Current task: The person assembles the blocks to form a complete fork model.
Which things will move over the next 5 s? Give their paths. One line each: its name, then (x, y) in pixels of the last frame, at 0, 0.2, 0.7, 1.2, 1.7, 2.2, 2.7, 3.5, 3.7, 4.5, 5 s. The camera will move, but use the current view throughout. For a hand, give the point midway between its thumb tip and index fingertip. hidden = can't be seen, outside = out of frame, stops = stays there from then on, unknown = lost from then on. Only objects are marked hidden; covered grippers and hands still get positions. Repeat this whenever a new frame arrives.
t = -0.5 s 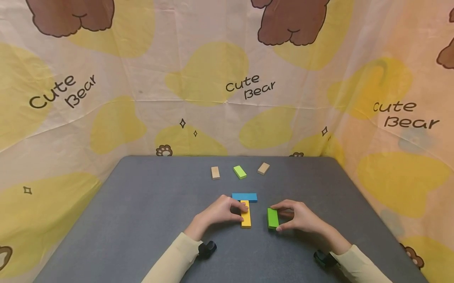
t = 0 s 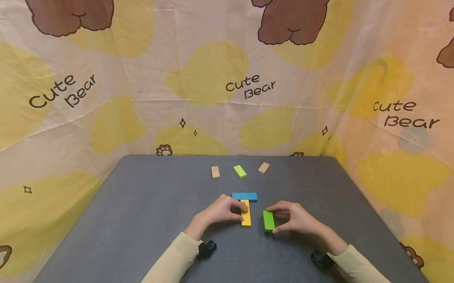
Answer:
green rectangular block: (269, 221) (267, 222) (261, 229) (257, 232) (254, 237) (253, 237) (252, 237) (251, 237) (251, 237) stops
right hand: (267, 222) (265, 223) (260, 229) (256, 233) (252, 236) (251, 237) (251, 237) (251, 237) (251, 237) (248, 238) (247, 238)

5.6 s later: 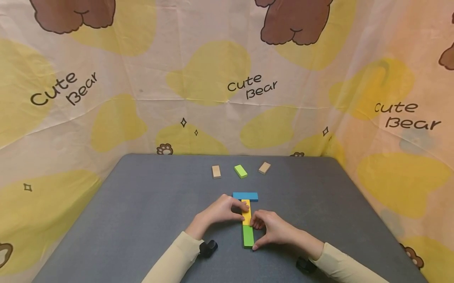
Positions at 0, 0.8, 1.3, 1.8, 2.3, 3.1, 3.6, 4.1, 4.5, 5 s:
right hand: (249, 238) (250, 237) (257, 217) (264, 189) (265, 173) (264, 168) (264, 169) (264, 168) (264, 169) (261, 172)

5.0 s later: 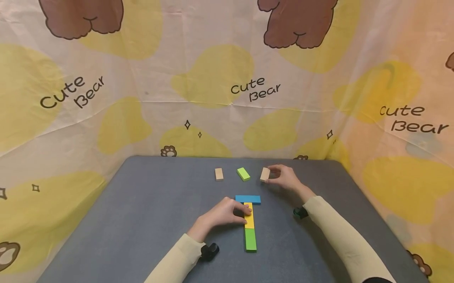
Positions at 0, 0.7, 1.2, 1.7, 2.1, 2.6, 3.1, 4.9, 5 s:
plain wooden block: (265, 175) (261, 181) (260, 185) (260, 188) stops
right hand: (264, 175) (260, 181) (259, 185) (258, 188) stops

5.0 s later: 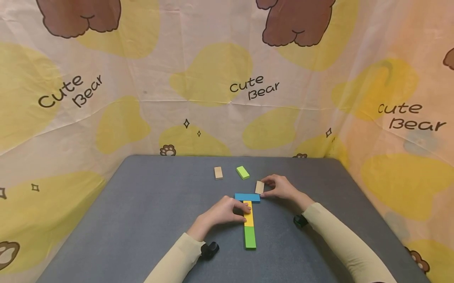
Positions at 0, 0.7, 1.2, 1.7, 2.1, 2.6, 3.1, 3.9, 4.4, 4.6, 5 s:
right hand: (258, 189) (259, 189) (258, 177) (249, 167) (246, 168) (242, 172) stops

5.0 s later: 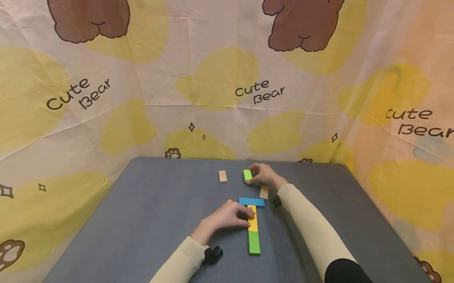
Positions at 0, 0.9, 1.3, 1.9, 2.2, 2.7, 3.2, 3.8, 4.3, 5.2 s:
lime green block: (248, 176) (249, 177) (251, 181) (252, 187) (251, 189) stops
right hand: (245, 176) (246, 178) (248, 182) (249, 187) (248, 189) stops

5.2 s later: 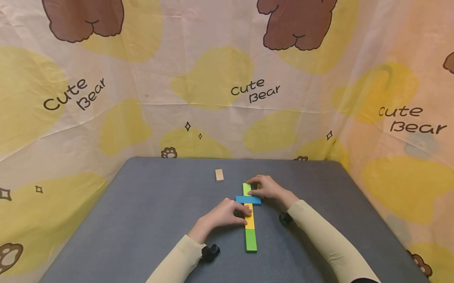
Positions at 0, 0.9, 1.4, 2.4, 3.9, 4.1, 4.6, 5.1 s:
left hand: (248, 221) (248, 221) (248, 222) (247, 222) (248, 213) (240, 200) (221, 180) (216, 176)
right hand: (244, 189) (245, 189) (245, 187) (254, 191) stops

